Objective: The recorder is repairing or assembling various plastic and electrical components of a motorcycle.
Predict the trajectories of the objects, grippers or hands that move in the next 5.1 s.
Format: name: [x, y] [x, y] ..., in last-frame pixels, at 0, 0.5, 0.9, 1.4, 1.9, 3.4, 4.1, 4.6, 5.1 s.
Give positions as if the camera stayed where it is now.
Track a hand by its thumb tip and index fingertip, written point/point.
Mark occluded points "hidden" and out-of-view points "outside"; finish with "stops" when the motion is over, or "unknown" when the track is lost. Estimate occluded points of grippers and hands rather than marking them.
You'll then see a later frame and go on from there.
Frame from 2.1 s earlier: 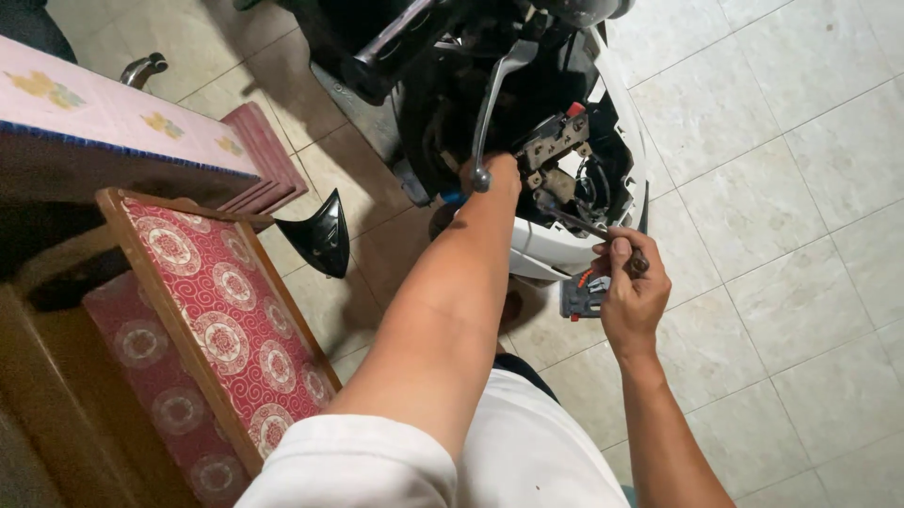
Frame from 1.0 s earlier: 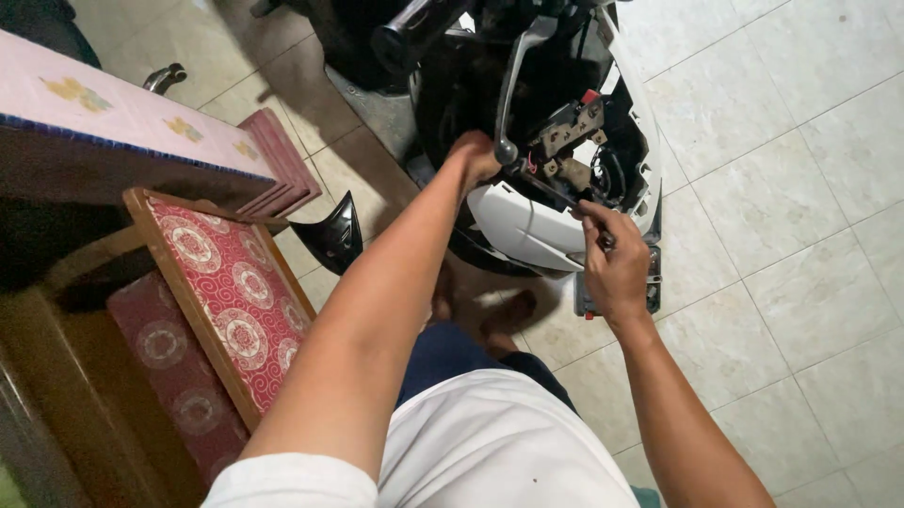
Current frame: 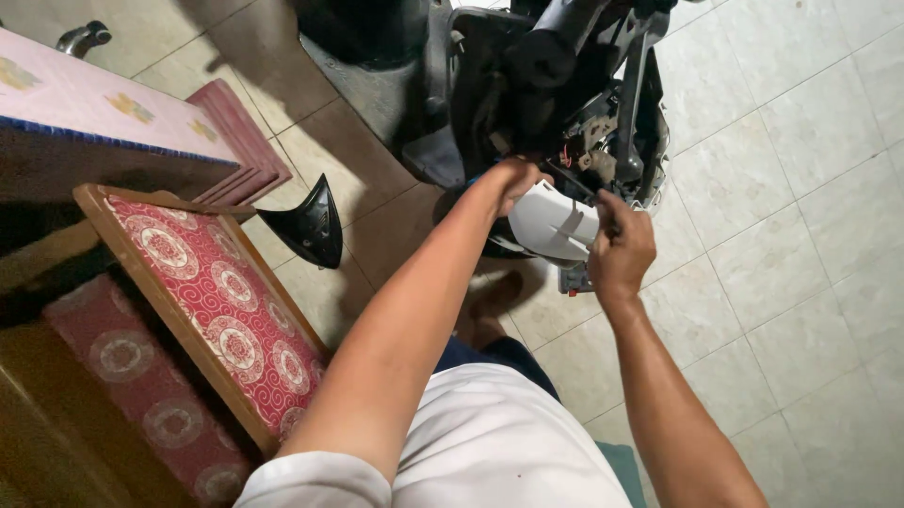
metal socket wrench: [583, 190] [595, 155] [586, 194] [570, 138] [571, 153] [641, 178] [702, 199] [609, 203] [620, 227]
left hand: [551, 180]/[557, 182] [550, 178]/[552, 175] [551, 180]/[551, 177] [553, 180]/[557, 179] [537, 175]/[544, 166] [538, 168]/[547, 173] [497, 132]/[505, 142] [490, 136]/[501, 150] [517, 136]/[522, 139]
right hand: [604, 208]/[606, 193] [605, 157]/[594, 139] [606, 223]/[600, 202] [575, 131]/[570, 108] [586, 165]/[579, 138] [671, 177]/[664, 168] [749, 191]/[745, 181] [590, 185]/[581, 163] [595, 187]/[587, 163]

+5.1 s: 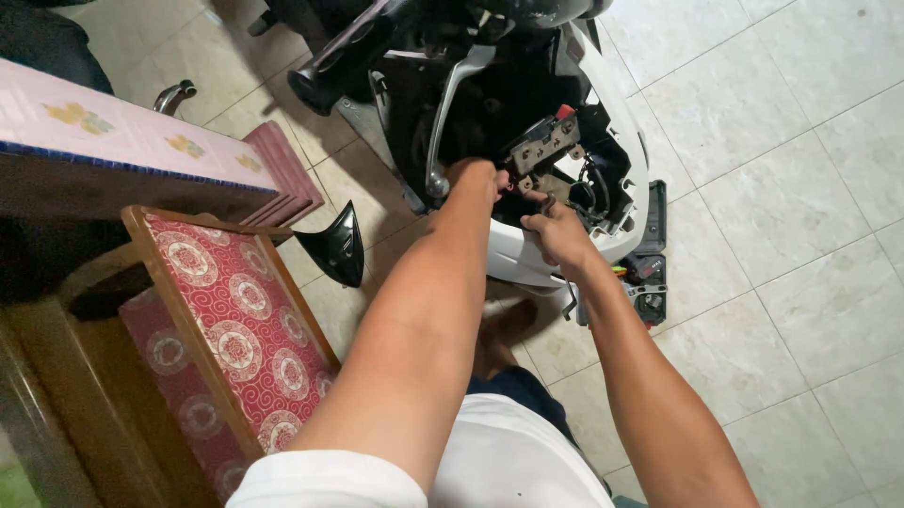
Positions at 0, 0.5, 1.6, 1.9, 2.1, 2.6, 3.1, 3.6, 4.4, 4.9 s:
metal socket wrench: [559, 257] [553, 259] [549, 266] [616, 230] [660, 209] [547, 219] [540, 218] [539, 224] [523, 219] [514, 218]
left hand: [482, 165]/[489, 168] [482, 170]/[490, 168] [485, 170]/[492, 172] [491, 168]/[497, 170] [482, 180]/[486, 179] [499, 226]/[520, 233] [524, 221]/[534, 218] [543, 216]/[549, 210] [515, 203]/[511, 199] [532, 202]/[540, 188]
right hand: [527, 219]/[525, 194] [520, 217]/[515, 198] [540, 202]/[534, 205] [623, 195]/[606, 216] [675, 193]/[645, 207] [587, 241]/[582, 234] [572, 251]/[560, 227] [559, 250]/[556, 234] [546, 243]/[544, 229] [535, 241]/[533, 230]

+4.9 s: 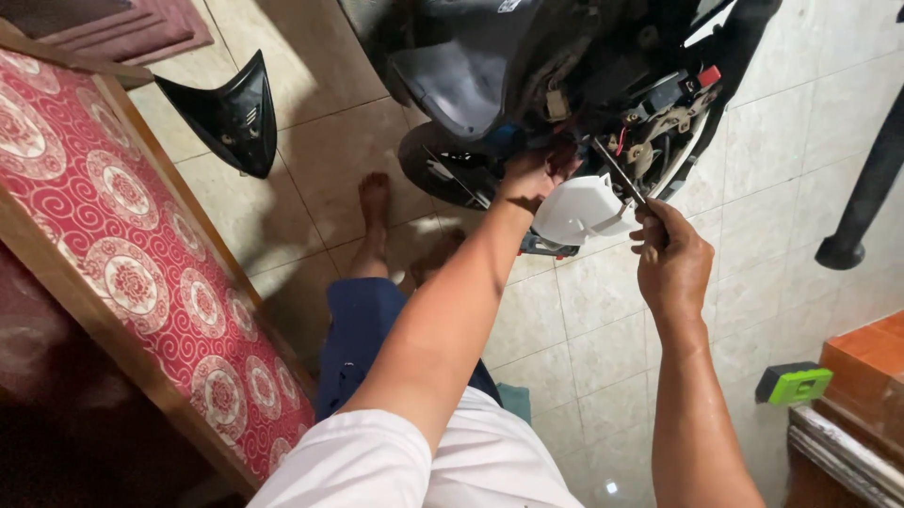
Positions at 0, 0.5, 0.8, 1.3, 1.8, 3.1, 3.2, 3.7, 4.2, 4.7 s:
metal socket wrench: [626, 181] [622, 181] [633, 179] [664, 131] [676, 128] [661, 171] [655, 140] [643, 168] [625, 172] [653, 146]
left hand: [554, 142]/[565, 129] [559, 143]/[564, 138] [566, 145]/[576, 130] [582, 150]/[590, 139] [584, 148]/[594, 119] [595, 161]/[608, 148] [589, 159]/[606, 138] [586, 157]/[594, 130] [589, 158]/[598, 144] [577, 155]/[589, 136]
right hand: [651, 217]/[645, 201] [644, 219]/[641, 206] [660, 211]/[658, 190] [702, 148]/[692, 126] [710, 155]/[700, 129] [676, 191]/[675, 185] [683, 145]/[691, 133] [678, 198]/[684, 195] [646, 214]/[652, 214] [676, 155]/[685, 150]

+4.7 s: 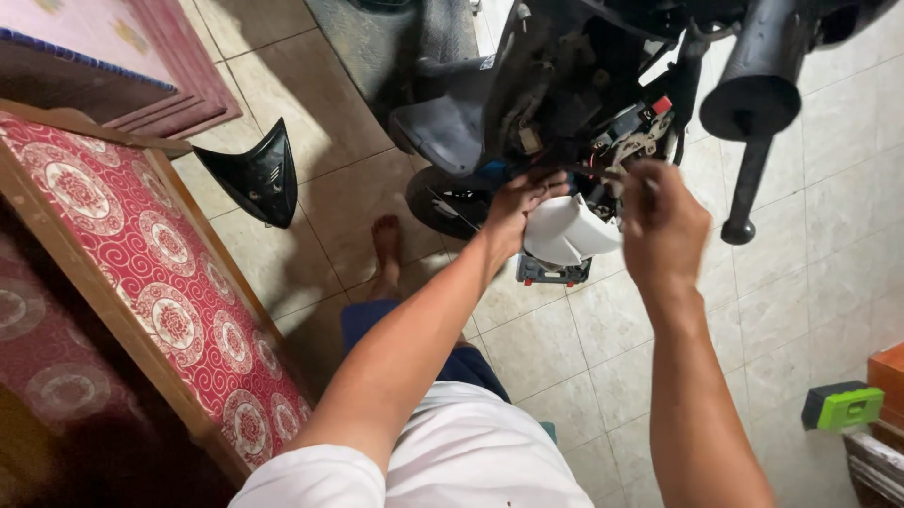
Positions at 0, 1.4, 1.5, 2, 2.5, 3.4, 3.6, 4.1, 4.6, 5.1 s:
metal socket wrench: [605, 176] [620, 157] [625, 144] [623, 149] [606, 203] [602, 139] [616, 149] [714, 256] [680, 236] [664, 229]
left hand: [551, 188]/[561, 170] [548, 183]/[564, 160] [550, 174]/[564, 159] [549, 185]/[557, 159] [557, 192]/[565, 170] [560, 185]/[567, 168] [548, 189]/[562, 171] [539, 160]/[540, 164] [545, 185]/[567, 160] [561, 163]/[569, 152]
right hand: [626, 183]/[632, 178] [638, 144]/[636, 139] [648, 135]/[639, 131] [645, 148]/[639, 142] [630, 235]/[635, 232] [620, 135]/[617, 120] [633, 149]/[624, 137] [769, 233]/[762, 232] [678, 238]/[682, 222] [661, 235]/[666, 222]

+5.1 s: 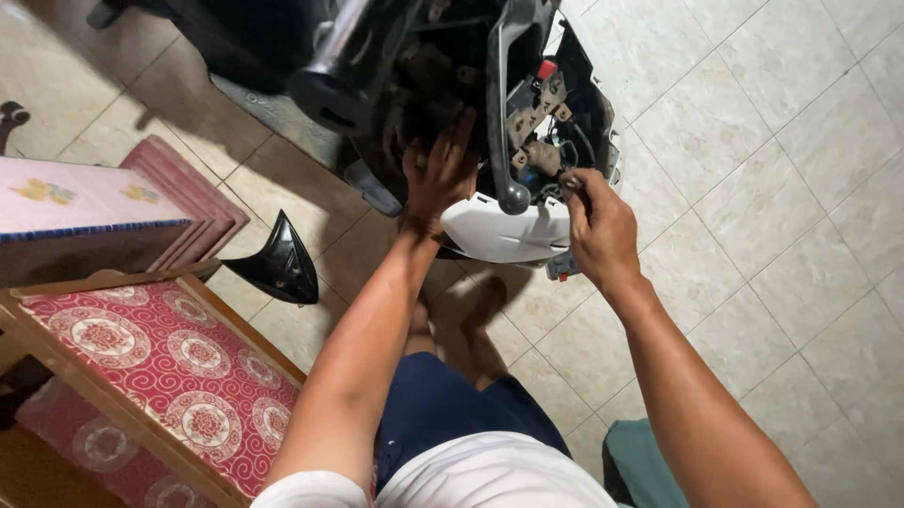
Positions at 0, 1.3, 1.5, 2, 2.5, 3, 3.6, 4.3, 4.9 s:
metal socket wrench: [569, 183] [516, 191] [518, 207] [533, 211] stops
left hand: [473, 159]/[475, 147] [481, 149]/[482, 121] [477, 149]/[477, 121] [469, 151]/[472, 125] [464, 147]/[462, 118] [480, 147]/[469, 113] [477, 148]/[476, 131] [466, 142]/[468, 114] [475, 142]/[471, 120]
right hand: [569, 190]/[568, 176] [504, 185]/[511, 178] [491, 206]/[501, 203] [509, 212]/[521, 222] [501, 216]/[523, 227] [501, 213]/[526, 221] [501, 214]/[525, 222] [499, 212]/[521, 221] [500, 210]/[517, 209]

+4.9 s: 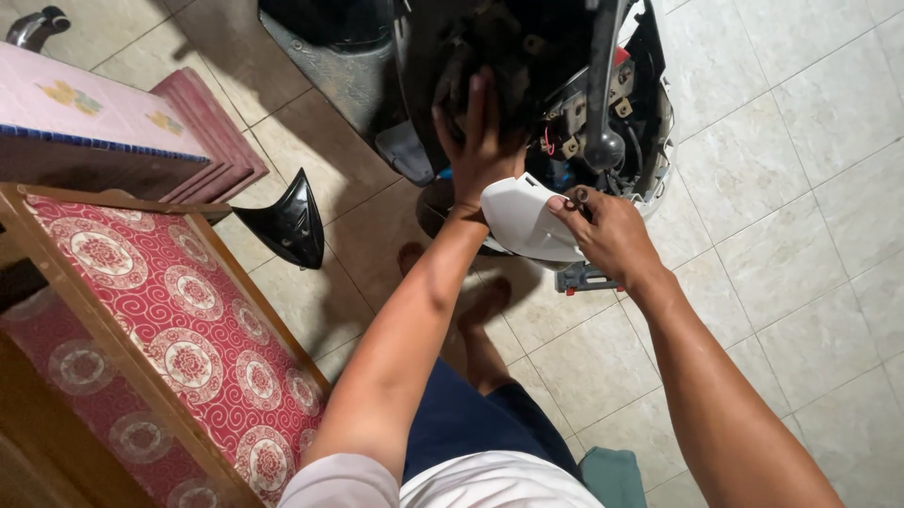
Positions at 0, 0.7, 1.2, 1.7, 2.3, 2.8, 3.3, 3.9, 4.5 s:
metal socket wrench: [581, 202] [581, 202] [580, 201] [578, 202] [657, 189] [571, 182] [569, 186] [571, 175] [579, 160]
left hand: [530, 129]/[531, 105] [523, 128]/[532, 102] [525, 130]/[529, 108] [522, 135]/[535, 110] [451, 190]/[446, 179] [521, 209]/[532, 164] [530, 212]/[533, 164] [533, 196]/[538, 167] [519, 212]/[533, 187]
right hand: [548, 200]/[561, 205] [550, 202]/[563, 206] [550, 201]/[564, 207] [549, 202]/[563, 209] [664, 160]/[662, 161] [604, 189]/[597, 182] [592, 200]/[592, 188] [593, 165]/[596, 169] [631, 149]/[625, 153]

